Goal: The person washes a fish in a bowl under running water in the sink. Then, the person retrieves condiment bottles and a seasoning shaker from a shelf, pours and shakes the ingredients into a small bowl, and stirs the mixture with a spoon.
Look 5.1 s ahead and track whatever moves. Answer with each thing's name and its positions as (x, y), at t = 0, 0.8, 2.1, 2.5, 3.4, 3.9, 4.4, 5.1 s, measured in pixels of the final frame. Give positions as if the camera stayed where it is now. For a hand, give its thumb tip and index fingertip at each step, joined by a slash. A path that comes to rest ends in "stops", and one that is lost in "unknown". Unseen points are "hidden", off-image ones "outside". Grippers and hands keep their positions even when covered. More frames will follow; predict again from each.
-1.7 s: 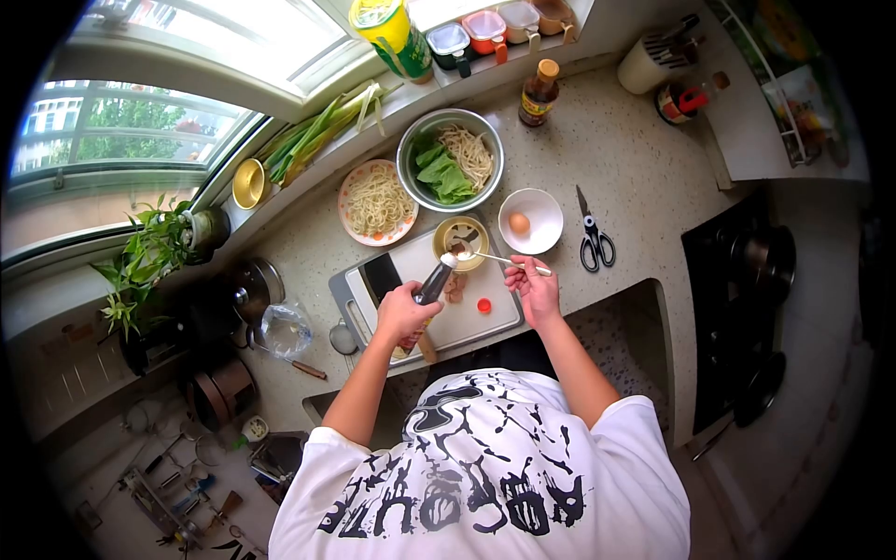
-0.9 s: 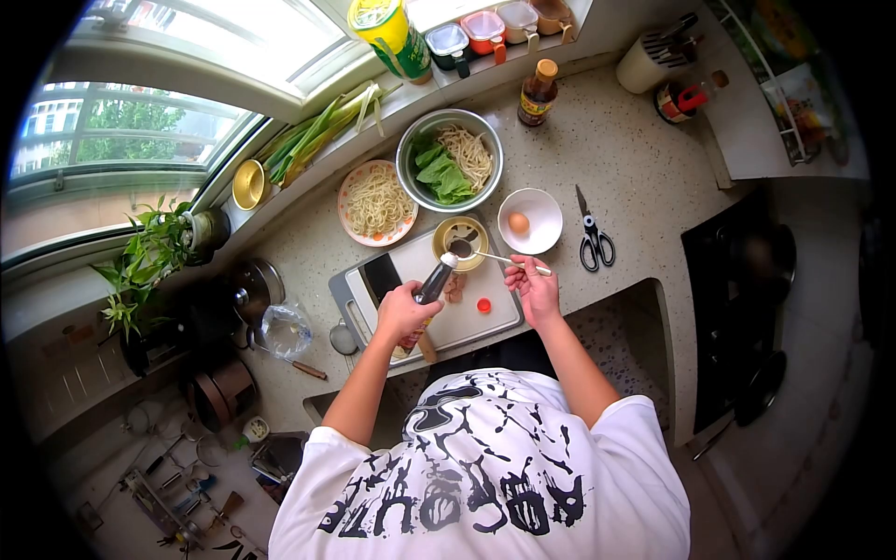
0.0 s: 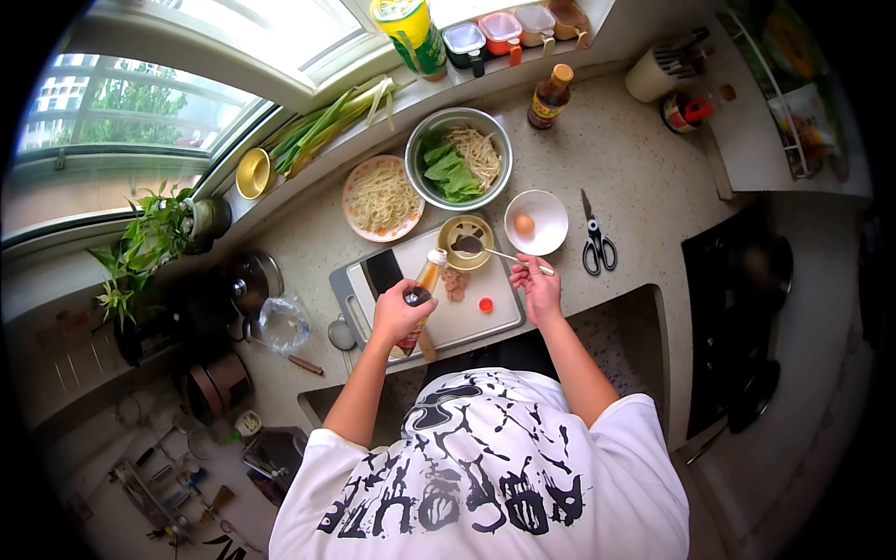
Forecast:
right hand: (532, 256)/(518, 256) (500, 280)/(498, 268) (541, 256)/(524, 255) (539, 256)/(523, 255) unknown

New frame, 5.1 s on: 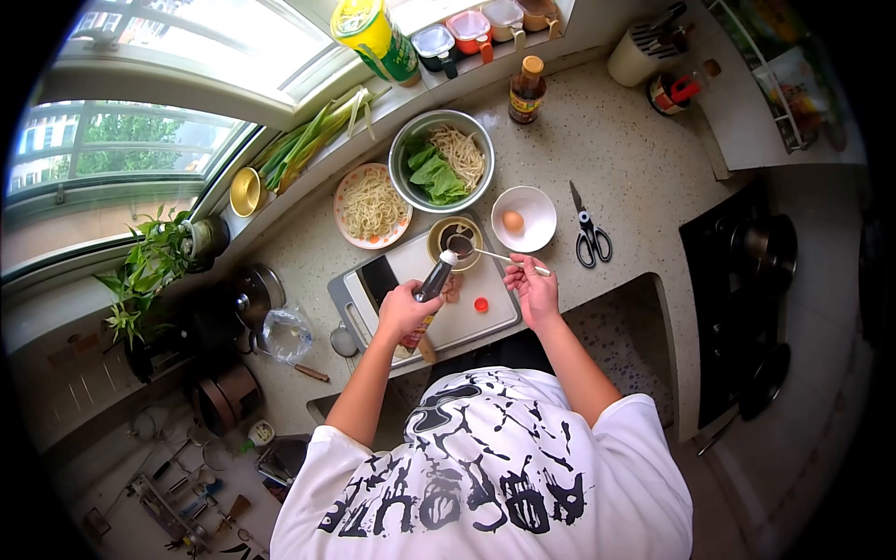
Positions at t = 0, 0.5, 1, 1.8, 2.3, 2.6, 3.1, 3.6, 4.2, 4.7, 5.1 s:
clear soy sauce bottle: (426, 293) (426, 292) (425, 293) (396, 307) (384, 316) (385, 314) (380, 314) (379, 316) (374, 319) (363, 324) (365, 336)
red bottle cap: (480, 304) (480, 304) (480, 304) (480, 304) (480, 304) (480, 304) (480, 304) (480, 304) (480, 306) (451, 305) (363, 303)
long metal spoon: hidden hidden (502, 258) (488, 251) (483, 258) (470, 251) (476, 256) (482, 257) (472, 255) stops
left hand: (441, 301)/(422, 292) (443, 301)/(423, 292) (442, 300)/(423, 291) (413, 308)/(402, 300) (400, 315)/(392, 307) (399, 315)/(391, 306) (396, 314)/(387, 305) (396, 316)/(386, 306) (389, 319)/(380, 307) (380, 330)/(370, 315) (380, 348)/(372, 326)

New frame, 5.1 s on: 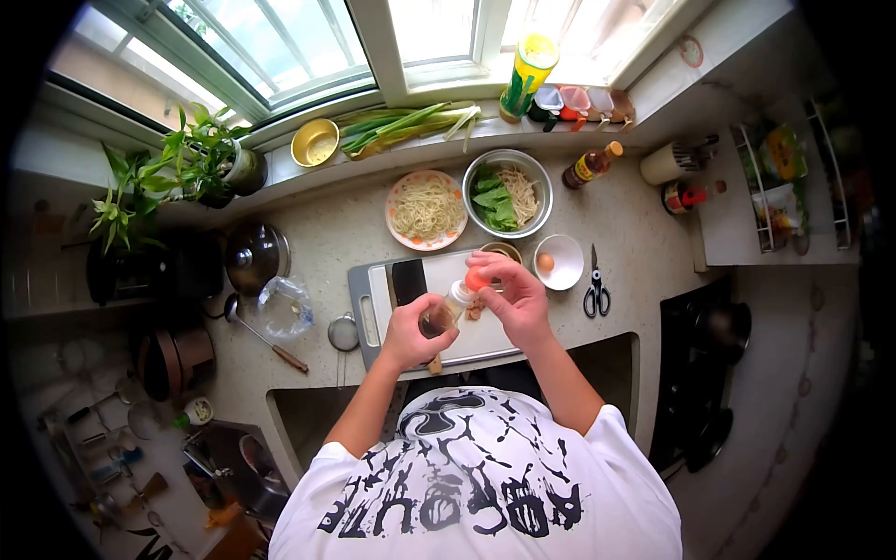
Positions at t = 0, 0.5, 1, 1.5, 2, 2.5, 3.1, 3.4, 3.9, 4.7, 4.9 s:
clear soy sauce bottle: (438, 318) (438, 338) (481, 336) (603, 356) (633, 330) (620, 313) (642, 270) (649, 195) (614, 173) stops
red bottle cap: (475, 280) (464, 318) (532, 327) (683, 359) (704, 327) (701, 309) (701, 267) (685, 181) (640, 155) stops
left hand: (456, 332)/(446, 311) (448, 360)/(451, 334) (496, 359)/(485, 329) (629, 383)/(628, 360) (661, 347)/(656, 324) (648, 339)/(644, 311) (661, 291)/(659, 242) (618, 279)/(613, 243) (589, 290)/(580, 261) (598, 283)/(592, 255) (594, 288)/(589, 261)
right hand: (480, 294)/(481, 275) (469, 331)/(470, 317) (520, 337)/(538, 323) (687, 368)/(672, 343) (700, 333)/(694, 315) (693, 324)/(686, 295) (677, 279)/(685, 256) (665, 189)/(671, 180) (624, 161)/(630, 153) (620, 157)/(627, 145) (622, 166)/(630, 148)

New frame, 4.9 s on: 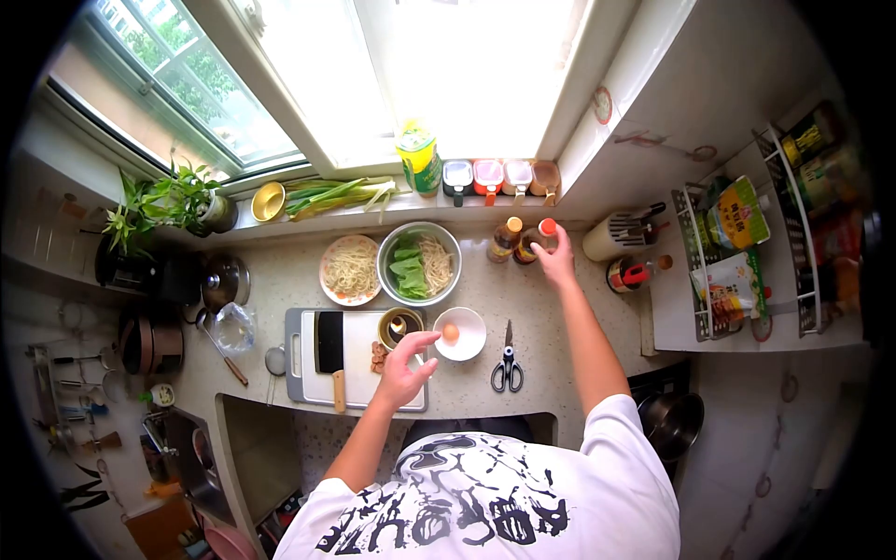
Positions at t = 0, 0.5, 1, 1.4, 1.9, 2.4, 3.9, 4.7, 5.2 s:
brown sauce squeeze bottle with yellow flip lid: (849, 281) (849, 281) (849, 281) (849, 281) (848, 280) hidden (412, 394) (374, 381) (367, 369)
left hand: (436, 362)/(437, 335) (433, 360)/(441, 339) (498, 363)/(512, 344) (505, 372)/(519, 355) (515, 375)/(526, 358) (516, 381)/(527, 361) (411, 408)/(411, 390) (377, 362)/(375, 372) (376, 343)/(381, 364)
right hand: (534, 242)/(548, 223) (589, 300)/(606, 275) (738, 332)/(766, 322) (769, 305)/(788, 292) unknown

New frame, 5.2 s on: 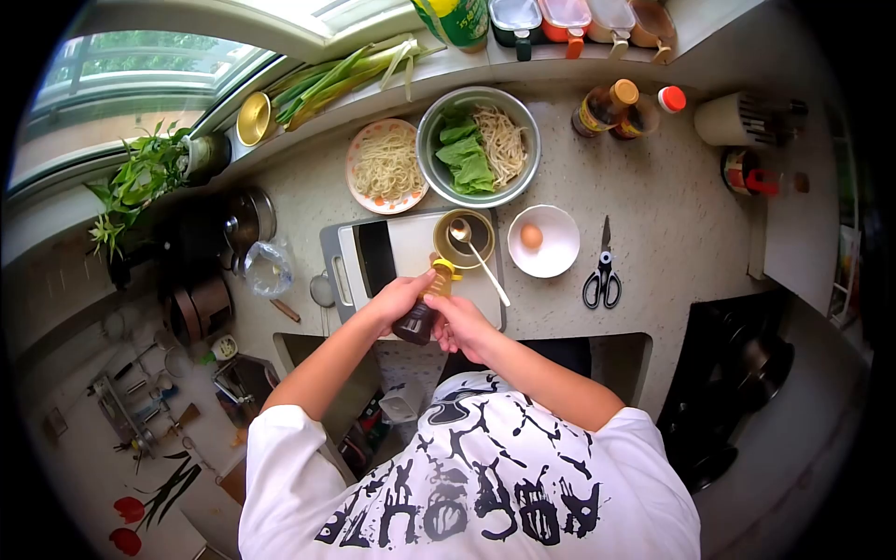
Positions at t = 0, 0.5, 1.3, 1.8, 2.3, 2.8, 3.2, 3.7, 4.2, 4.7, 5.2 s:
brown sauce squeeze bottle with yellow flip lid: (424, 304) (420, 296) (444, 401) (458, 294) (436, 309) (416, 301) (419, 295) stops
left hand: (431, 271)/(441, 296) (424, 261)/(439, 285) (374, 302)/(401, 297) (397, 299)/(435, 306) (428, 278)/(436, 282) (429, 260)/(416, 281) (440, 258)/(419, 279) stops
right hand: (429, 296)/(430, 315) (445, 311)/(442, 283) (322, 443)/(329, 408) (389, 335)/(404, 290) (453, 331)/(453, 303) (417, 297)/(414, 311) (423, 291)/(417, 305) stops

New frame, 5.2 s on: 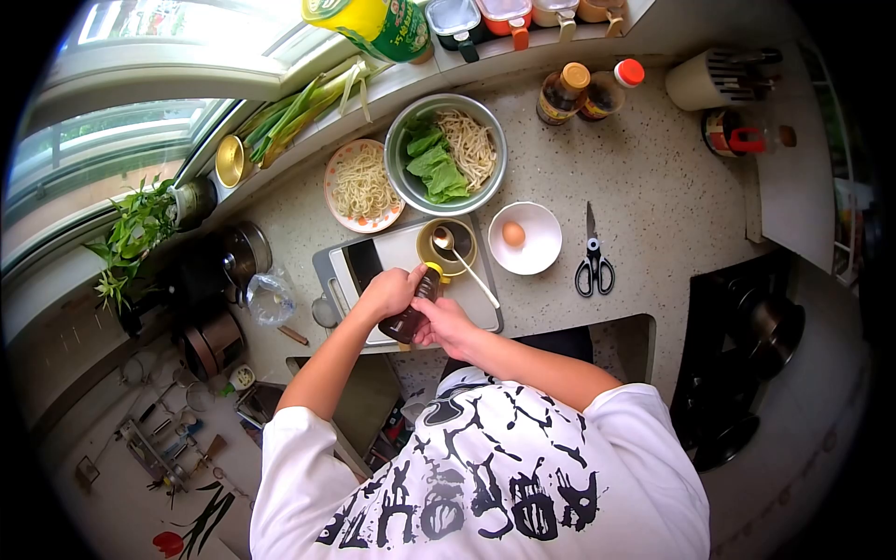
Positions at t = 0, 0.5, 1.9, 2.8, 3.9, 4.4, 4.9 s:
brown sauce squeeze bottle with yellow flip lid: (413, 304) (412, 303) (414, 305) (415, 306) (420, 307) (421, 307) (416, 332)
right hand: (414, 299)/(411, 313) (413, 298)/(411, 312) (414, 299)/(413, 311) (416, 301)/(414, 314) (419, 303)/(419, 315) (420, 303)/(420, 316) (417, 338)/(441, 270)

